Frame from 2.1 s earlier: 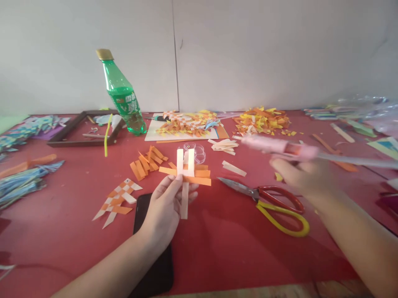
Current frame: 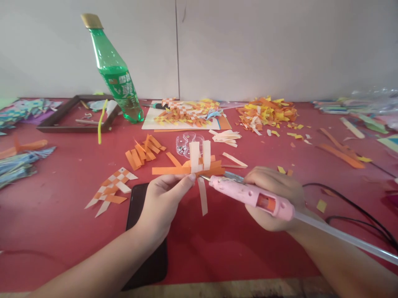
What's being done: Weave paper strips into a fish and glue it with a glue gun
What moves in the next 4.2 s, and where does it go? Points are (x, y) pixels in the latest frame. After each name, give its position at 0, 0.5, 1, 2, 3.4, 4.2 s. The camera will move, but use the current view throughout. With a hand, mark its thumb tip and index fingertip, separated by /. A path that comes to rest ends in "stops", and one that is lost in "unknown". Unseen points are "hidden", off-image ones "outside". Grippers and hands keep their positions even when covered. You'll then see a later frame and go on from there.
pink hot glue gun: (251, 196) (252, 196) (286, 162) (271, 173) stops
orange and cream paper strip weave: (199, 168) (199, 168) (194, 167) (190, 162) (208, 178) (217, 181)
folded cream paper strip: (234, 160) (234, 160) (234, 160) hidden (224, 202) (233, 182)
left hand: (193, 174)/(193, 179) (194, 175)/(194, 179) (189, 170)/(187, 174) (183, 165)/(182, 170) (202, 185)/(201, 191) (213, 196)/(208, 189)
right hand: (247, 187)/(251, 197) (250, 187)/(254, 199) (268, 174)/(286, 189) (229, 142)/(231, 149) (219, 198)/(217, 198) (227, 184)/(224, 185)

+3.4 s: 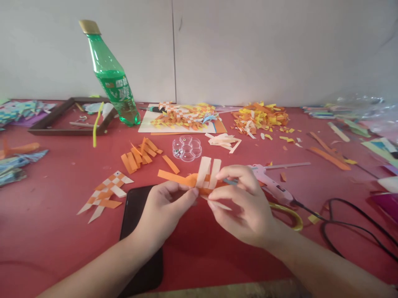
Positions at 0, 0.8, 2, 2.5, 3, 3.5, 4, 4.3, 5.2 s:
pink hot glue gun: (266, 178) (266, 178) (266, 178) (266, 178) (266, 178) (266, 178) (266, 178) (256, 170) (254, 161)
orange and cream paper strip weave: (204, 181) (213, 184) (208, 186) (208, 187) (210, 185) (196, 176) (189, 166) (189, 166) (217, 195)
folded cream paper strip: (219, 204) (228, 184) (219, 191) (218, 191) (220, 188) (209, 177) (201, 164) (202, 165) (223, 203)
left hand: (198, 188)/(197, 194) (208, 199)/(204, 192) (200, 189)/(194, 178) (201, 190)/(194, 178) (199, 186)/(195, 187) (187, 175)/(182, 179) (179, 169)/(177, 175) (181, 170)/(178, 175) (209, 197)/(209, 202)
right hand: (215, 201)/(212, 201) (222, 187)/(219, 187) (222, 181)/(229, 185) (224, 181)/(236, 180) (228, 177)/(239, 174) (294, 150)/(293, 150) (279, 194)/(279, 187) (274, 188)/(272, 183) (227, 185)/(230, 173)

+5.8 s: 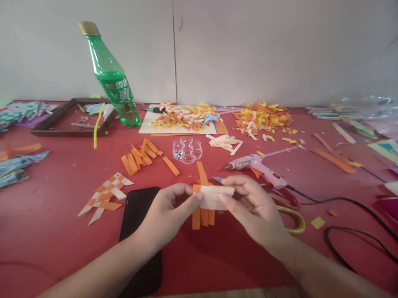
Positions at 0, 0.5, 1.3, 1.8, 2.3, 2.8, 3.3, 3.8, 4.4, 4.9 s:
orange and cream paper strip weave: (208, 199) (206, 200) (206, 201) (210, 215) (210, 215) (213, 215) (215, 222) (214, 218) (211, 219) (211, 207)
left hand: (203, 193)/(197, 202) (202, 192)/(198, 193) (198, 190)/(193, 181) (206, 202)/(210, 196) (204, 196)/(205, 190) (209, 206)/(209, 195) (214, 217)/(215, 202) (219, 216)/(215, 209) (216, 214)/(206, 211) (203, 195)/(200, 192)
right hand: (222, 194)/(223, 185) (220, 197)/(225, 203) (223, 198)/(222, 199) (231, 206)/(217, 209) (226, 211)/(219, 200) (221, 207)/(215, 206) (218, 209)/(219, 210) (218, 210)/(220, 191) (220, 217)/(217, 195) (228, 207)/(233, 181)

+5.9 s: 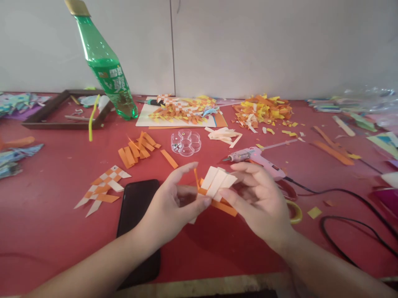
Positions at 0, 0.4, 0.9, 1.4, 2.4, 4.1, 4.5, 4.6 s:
pink hot glue gun: (256, 156) (256, 156) (256, 156) (256, 156) (256, 156) (299, 130) (254, 176) (239, 192)
orange and cream paper strip weave: (213, 190) (209, 189) (205, 185) (204, 185) (213, 191) (198, 177) (192, 170) (193, 168)
left hand: (213, 196)/(195, 166) (209, 190)/(193, 166) (203, 185)/(190, 166) (206, 186)/(193, 164) (208, 194)/(192, 162) (192, 175)/(182, 179) (186, 170)/(183, 173) (187, 171)/(186, 174)
right hand: (222, 189)/(231, 171) (224, 196)/(223, 198) (216, 211)/(207, 214) (225, 207)/(227, 187) (216, 198)/(219, 175) (267, 152)/(275, 162) unknown

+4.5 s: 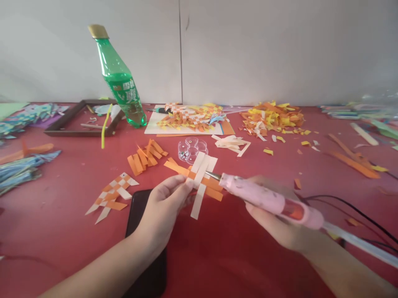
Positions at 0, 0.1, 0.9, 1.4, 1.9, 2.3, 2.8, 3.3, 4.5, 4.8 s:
pink hot glue gun: (266, 189) (249, 206) (251, 215) (255, 212) (255, 211) (253, 212) (254, 212) (255, 211) (249, 166) (242, 173)
orange and cream paper strip weave: (200, 180) (201, 178) (202, 180) (202, 180) (202, 181) (201, 180) (201, 180) (201, 178) (189, 172) (196, 179)
left hand: (193, 180)/(190, 182) (195, 181)/(193, 184) (198, 188)/(202, 190) (199, 189)/(201, 188) (197, 187)/(199, 185) (196, 186)/(199, 185) (195, 184)/(196, 183) (193, 183)/(192, 182) (182, 174)/(177, 172) (190, 180)/(185, 177)

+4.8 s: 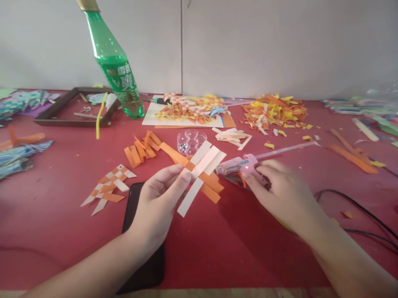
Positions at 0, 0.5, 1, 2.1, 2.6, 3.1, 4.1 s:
orange and cream paper strip weave: (197, 171) (228, 223) (222, 212) (218, 186) (219, 187) (220, 188) (227, 199)
left hand: (191, 172)/(185, 169) (229, 226)/(238, 235) (219, 202)/(223, 202) (205, 182)/(207, 185) (208, 185)/(210, 186) (207, 185)/(209, 193) (220, 199)/(219, 202)
right hand: (247, 171)/(259, 183) (234, 204)/(228, 202) (233, 212)/(223, 213) (234, 207)/(237, 194) (238, 195)/(242, 205) (241, 196)/(244, 207) (233, 203)/(237, 187)

